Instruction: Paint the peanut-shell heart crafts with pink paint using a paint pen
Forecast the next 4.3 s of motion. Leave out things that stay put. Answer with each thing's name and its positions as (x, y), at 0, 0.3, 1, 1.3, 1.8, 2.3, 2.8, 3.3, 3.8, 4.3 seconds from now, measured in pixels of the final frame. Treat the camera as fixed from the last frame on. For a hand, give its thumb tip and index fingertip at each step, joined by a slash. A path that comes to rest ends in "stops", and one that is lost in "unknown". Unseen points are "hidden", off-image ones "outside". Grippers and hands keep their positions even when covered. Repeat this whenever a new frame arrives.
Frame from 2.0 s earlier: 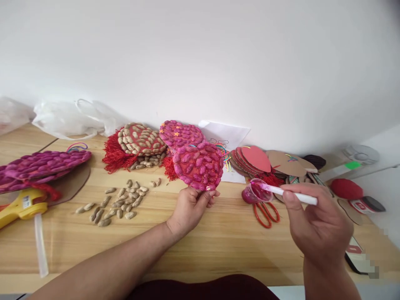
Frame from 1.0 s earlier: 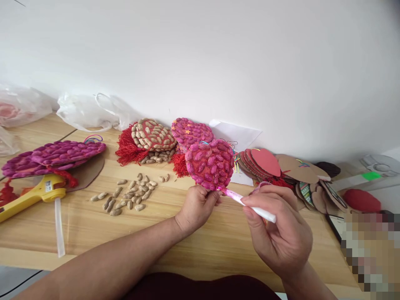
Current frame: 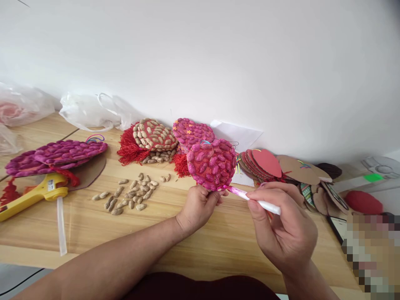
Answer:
white paint pen with pink tip: (252, 199) (246, 208) (251, 209) (253, 207) (248, 211) (245, 211) (247, 211) (253, 210) (265, 208) (312, 217)
left hand: (221, 191)/(223, 200) (222, 192)/(223, 202) (226, 191)/(225, 201) (227, 190)/(225, 200) (228, 191)/(225, 202) (228, 191)/(224, 204) (230, 191)/(225, 203) (229, 191)/(226, 199) (233, 191)/(230, 199) (235, 197)/(230, 205)
right hand: (251, 201)/(249, 197) (248, 209)/(244, 206) (252, 210)/(249, 208) (253, 210)/(251, 208) (251, 213)/(247, 211) (249, 213)/(245, 212) (251, 214)/(247, 212) (253, 213)/(251, 210) (267, 211)/(267, 209) (307, 220)/(317, 217)

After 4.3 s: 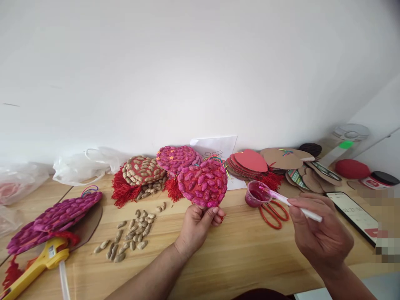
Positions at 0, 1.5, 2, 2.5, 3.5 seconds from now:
pink-painted peanut-shell heart: (202, 182) (204, 183) (163, 218) (88, 283) outside
left hand: (221, 206)/(223, 214) (220, 204)/(217, 209) (175, 249)/(184, 248) outside outside

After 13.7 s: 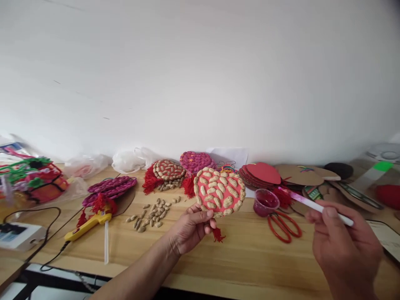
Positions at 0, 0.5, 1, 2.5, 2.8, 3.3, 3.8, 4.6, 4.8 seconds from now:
white paint pen with pink tip: hidden (288, 177) (287, 178) (260, 189) (260, 188) (259, 188) (263, 180) (251, 183) (252, 182)
unpainted peanut-shell heart on red backing: (219, 191) (227, 185) (224, 186) (231, 193) (229, 191) (228, 189) (227, 190) (231, 193) (232, 193)
left hand: (215, 212)/(209, 211) (227, 201)/(222, 203) (227, 201)/(223, 205) (227, 205)/(224, 210) (226, 202)/(223, 207) (225, 199)/(221, 205) (225, 199)/(221, 206) (230, 204)/(225, 210) (229, 204)/(224, 211)

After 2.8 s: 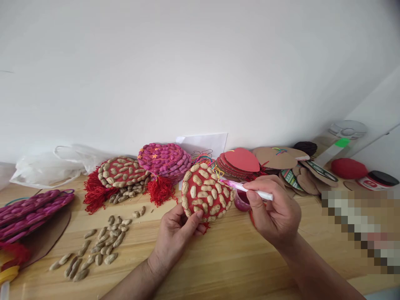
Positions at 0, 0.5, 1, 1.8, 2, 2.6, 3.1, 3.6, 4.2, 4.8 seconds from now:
white paint pen with pink tip: (246, 189) (244, 189) (249, 178) (233, 182) (234, 180) (259, 186) (262, 185) (203, 192) (241, 204) (295, 159)
unpainted peanut-shell heart on red backing: (207, 193) (206, 191) (204, 192) (210, 197) (210, 197) (203, 190) (202, 186) (210, 183) (195, 184) (203, 190)
left hand: (203, 210)/(201, 214) (202, 208)/(197, 213) (202, 208)/(198, 214) (208, 215)/(202, 220) (208, 215)/(202, 221) (201, 205)/(197, 212) (197, 208)/(195, 216) (192, 217)/(197, 219) (190, 201)/(184, 213) (197, 203)/(194, 210)
right hand: (248, 193)/(246, 189) (248, 194)/(246, 191) (246, 193)/(240, 186) (233, 192)/(224, 189) (236, 192)/(230, 193) (254, 198)/(250, 193) (254, 199)/(250, 191) (193, 218)/(188, 195) (225, 232)/(220, 233) (295, 167)/(283, 152)

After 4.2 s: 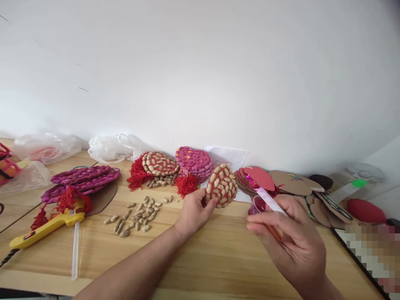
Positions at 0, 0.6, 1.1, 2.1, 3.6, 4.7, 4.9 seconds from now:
white paint pen with pink tip: (269, 200) (310, 180) (299, 189) (273, 198) (271, 199) (272, 199) (276, 199)
unpainted peanut-shell heart on red backing: (222, 186) (226, 193) (225, 195) (227, 197) (225, 193) (226, 194) (228, 199)
left hand: (216, 198)/(209, 206) (222, 201)/(215, 208) (222, 204)/(217, 210) (226, 207)/(217, 215) (222, 201)/(217, 209) (223, 202)/(218, 208) (224, 206)/(219, 213)
right hand: (253, 218)/(251, 217) (310, 185)/(301, 173) (299, 185)/(290, 184) (268, 193)/(269, 199) (268, 194)/(268, 200) (270, 196)/(272, 200) (276, 193)/(277, 199)

